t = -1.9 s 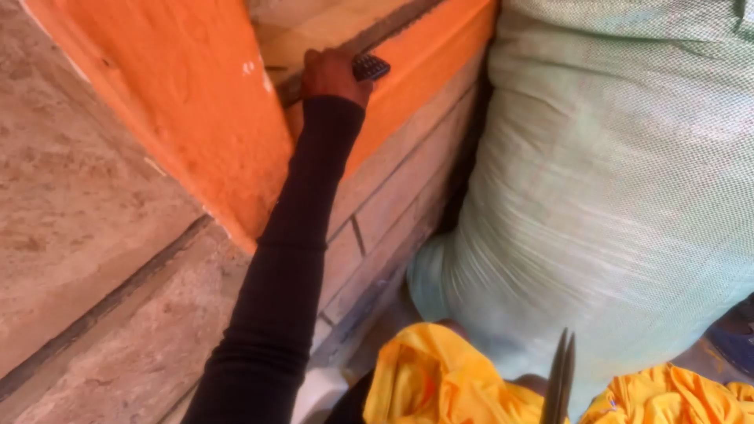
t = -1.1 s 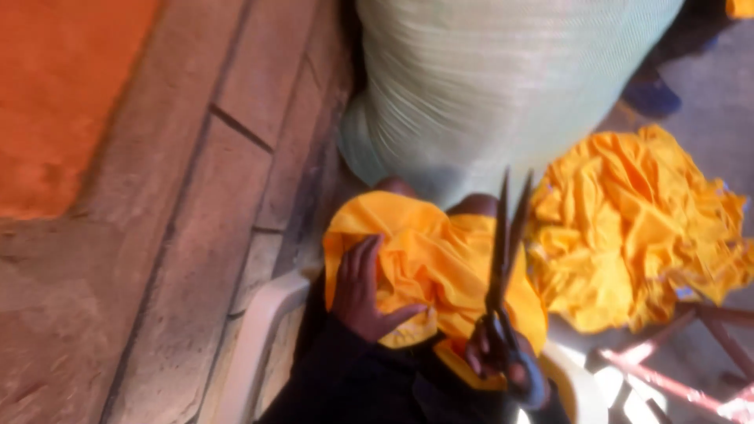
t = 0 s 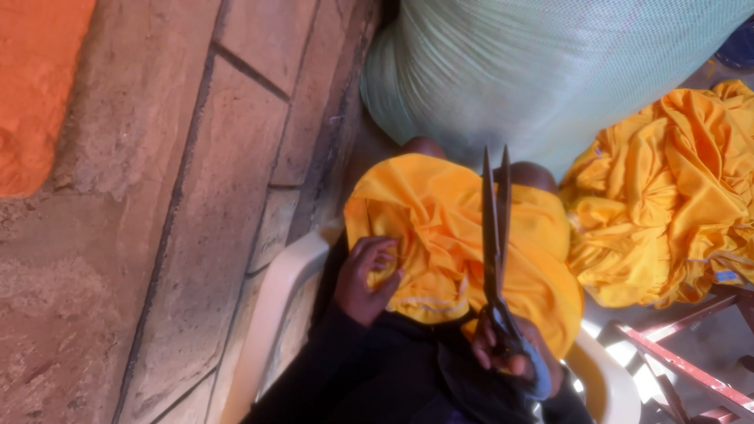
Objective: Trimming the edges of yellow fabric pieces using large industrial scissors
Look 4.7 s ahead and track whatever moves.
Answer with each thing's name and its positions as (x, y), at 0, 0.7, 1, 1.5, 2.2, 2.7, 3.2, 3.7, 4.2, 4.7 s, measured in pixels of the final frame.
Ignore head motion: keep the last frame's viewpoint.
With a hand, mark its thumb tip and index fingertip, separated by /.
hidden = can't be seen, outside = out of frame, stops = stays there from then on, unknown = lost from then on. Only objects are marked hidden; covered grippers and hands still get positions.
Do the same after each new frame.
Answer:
large metal scissors: (495, 280) (628, 279) (617, 285) (562, 254) (622, 262) (568, 206) (569, 210) (562, 216) (536, 305) (536, 276)
yellow shirt: (454, 250) (456, 242) (454, 237) (455, 235) (461, 228) (462, 229) stops
left hand: (400, 269)/(394, 241) (480, 322)/(506, 298) (489, 252)/(479, 254) (477, 283)/(480, 235) (510, 252)/(498, 221) (474, 244)/(486, 233) (531, 208)/(524, 202) (499, 196)/(499, 194) (503, 195)/(501, 196) (507, 206)/(508, 206)
right hand: (519, 369)/(491, 343) (631, 378)/(597, 325) (623, 384)/(578, 336) (568, 320)/(531, 307) (619, 345)/(580, 312) (562, 259)/(530, 263) (562, 255)/(532, 261) (563, 280)/(526, 276) (566, 391)/(544, 383) (557, 346)/(542, 347)

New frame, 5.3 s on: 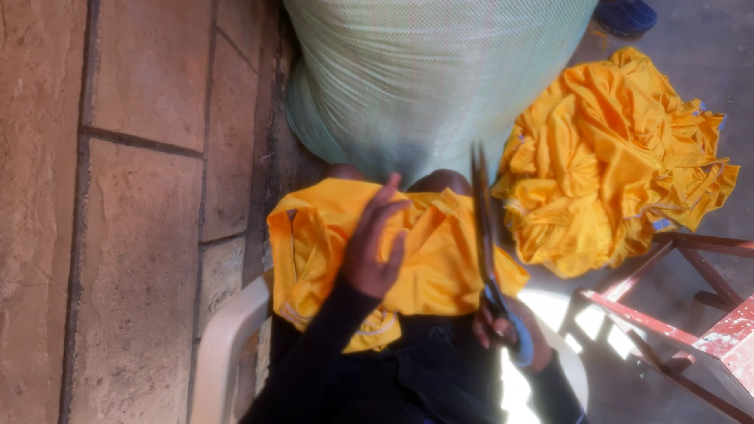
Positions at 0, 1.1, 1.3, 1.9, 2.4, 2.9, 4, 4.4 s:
large metal scissors: (487, 261) (445, 232) (449, 232) (576, 270) (558, 271) (563, 276) (478, 246) (480, 246)
yellow shirt: (389, 257) (389, 257) (389, 257) (397, 258) (396, 266) (375, 263) (361, 257) (364, 260)
left hand: (398, 228)/(406, 207) (288, 377)/(274, 342) (289, 368)/(286, 339) (377, 310)/(380, 284) (444, 320)/(465, 303) (377, 283)/(362, 285) (415, 262)/(414, 259) (453, 260)/(463, 235)
right hand: (498, 325)/(490, 322) (433, 280)/(440, 298) (441, 275)/(441, 292) (546, 332)/(537, 331) (529, 342)/(524, 336) (531, 345)/(527, 343) (460, 296)/(455, 311) (458, 285)/(450, 309)

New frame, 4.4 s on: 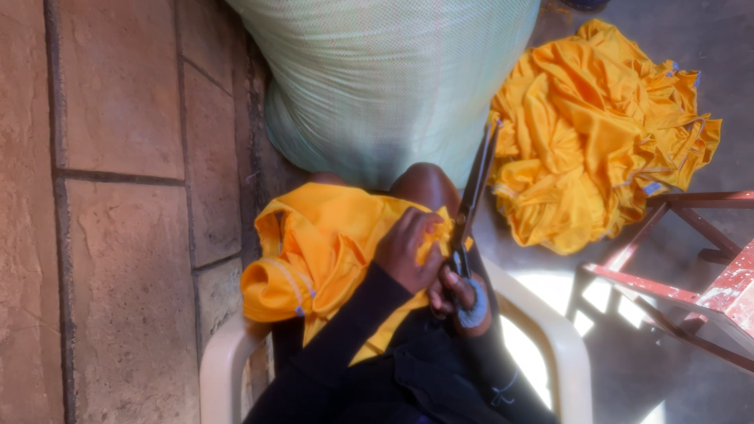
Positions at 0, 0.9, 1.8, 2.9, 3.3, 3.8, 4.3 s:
large metal scissors: (462, 230) (464, 227) (465, 225) (464, 226) (465, 225) (466, 226) (477, 327)
left hand: (436, 247)/(441, 221) (444, 230)/(445, 218) (375, 188)/(377, 167) (430, 230)/(424, 227) (393, 204)/(402, 190) (428, 228)/(422, 223) (408, 222)/(409, 222)
right hand: (445, 271)/(441, 297) (446, 272)/(442, 296) (450, 268)/(444, 293) (452, 267)/(450, 289) (452, 267)/(449, 289) (455, 273)/(454, 290) (530, 411)/(507, 410)

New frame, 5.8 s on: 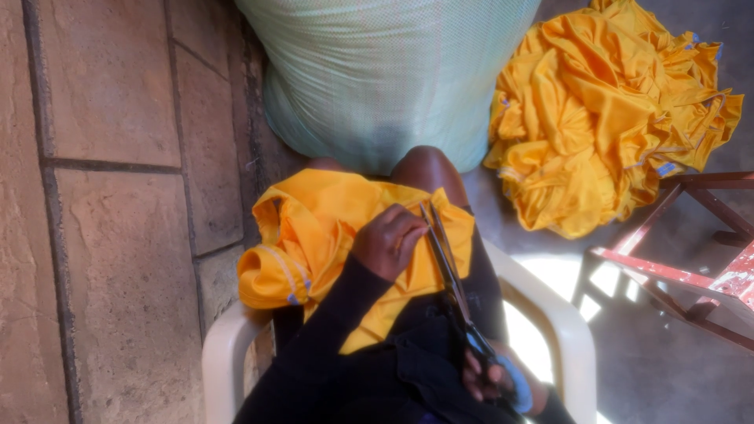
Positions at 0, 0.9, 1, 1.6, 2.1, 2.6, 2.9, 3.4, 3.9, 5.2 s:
large metal scissors: (459, 300) (477, 315) (485, 332) (496, 322) (478, 307) (468, 301) (460, 289) (478, 279) (497, 277) (700, 315)
yellow shirt: (351, 250) (360, 254) (360, 254) (364, 261) (361, 258) (359, 253) (358, 253) (355, 253) (355, 254) (397, 292)
left hand: (424, 226)/(423, 224) (394, 196)/(404, 182) (401, 192)/(420, 165) (443, 201)/(434, 202) (431, 198)/(428, 198) (440, 209)/(436, 211) (435, 215)/(436, 216) (422, 207)/(426, 208) (459, 205)/(429, 205) (426, 307)/(427, 259)
right hand: (497, 375)/(477, 371) (532, 397)/(500, 392) (550, 413)/(519, 412) (558, 412)/(520, 408) (532, 392)/(497, 389) (514, 381)/(483, 378) (499, 362)/(466, 361) (499, 336)/(481, 348) (524, 344)/(497, 350) (628, 412)/(697, 363)

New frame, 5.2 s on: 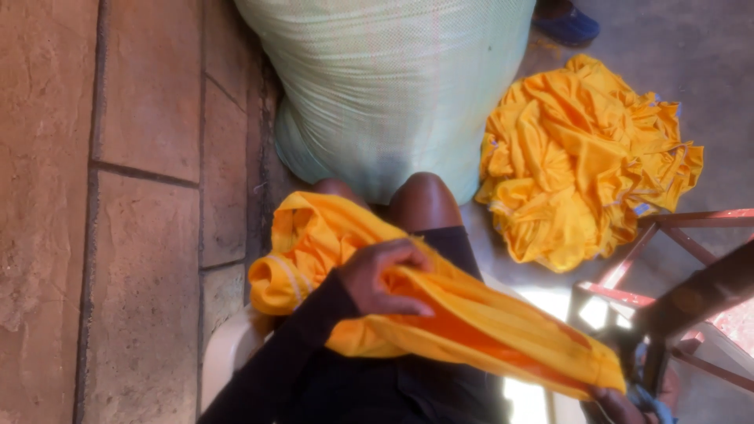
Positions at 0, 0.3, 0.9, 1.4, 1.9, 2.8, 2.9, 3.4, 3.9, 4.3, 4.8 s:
large metal scissors: (666, 320) (724, 313) (548, 279) (479, 270) (477, 267) (467, 266) (469, 265) (478, 271) (460, 237) (469, 241) (475, 258)
yellow shirt: (395, 300) (441, 275) (373, 296) (350, 291) (357, 291) (352, 309) (349, 306) (367, 274) (355, 278) (362, 281) (366, 269)
left hand: (422, 309)/(422, 267) (328, 196)/(338, 174) (329, 291)/(334, 284) (408, 295)/(410, 297) (415, 251)/(424, 236) (371, 263)/(377, 266) (370, 252)/(375, 256) (418, 227)/(417, 197) (427, 311)/(422, 302) (404, 222)/(394, 200) (449, 174)/(438, 155)
right hand: (610, 415)/(668, 366) (671, 377)/(701, 332) (539, 367)/(530, 344) (489, 310)/(468, 319) (479, 307)/(464, 318) (450, 312)/(449, 319) (454, 309)/(452, 316) (459, 319)/(459, 327) (449, 282)/(445, 292) (453, 277)/(450, 287) (456, 296)/(457, 308)

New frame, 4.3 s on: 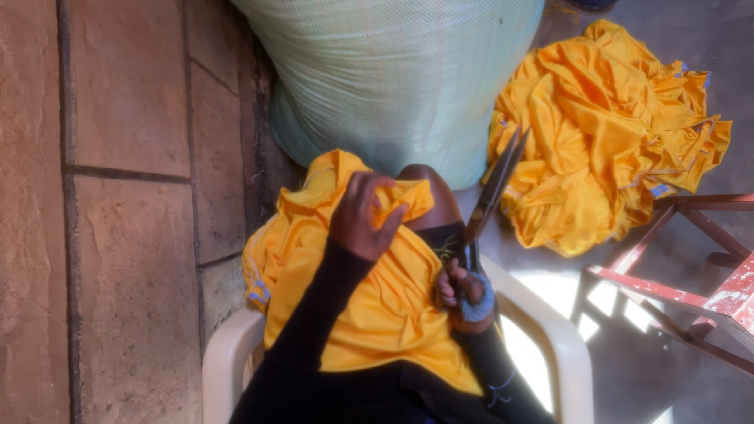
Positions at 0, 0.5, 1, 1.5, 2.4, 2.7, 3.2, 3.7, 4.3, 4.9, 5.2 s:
large metal scissors: (475, 230) (481, 248) (477, 246) (478, 246) (505, 269) (470, 249) (493, 255) (481, 254) (483, 278) (484, 296) (484, 299)
yellow shirt: (359, 277) (365, 262) (357, 261) (358, 262) (369, 260) (358, 269) (357, 276) (351, 274) (348, 278) stops
left hand: (405, 213)/(393, 189) (454, 158)/(442, 137) (435, 224)/(438, 214) (445, 218)/(438, 223) (433, 263)/(435, 239) (394, 325)/(402, 307) (453, 261)/(443, 223) (441, 220)/(441, 224) (425, 216)/(420, 216) (426, 214)/(431, 204) (434, 218)/(438, 198)
right hand: (457, 268)/(453, 278) (460, 289)/(461, 300) (456, 286)/(457, 294) (457, 287)/(459, 296) (525, 329)/(498, 333) (480, 298)/(457, 308) (489, 299)/(468, 308) (477, 295)/(461, 304) (495, 336)/(482, 342) (518, 373)/(503, 378) (518, 371)/(504, 379)

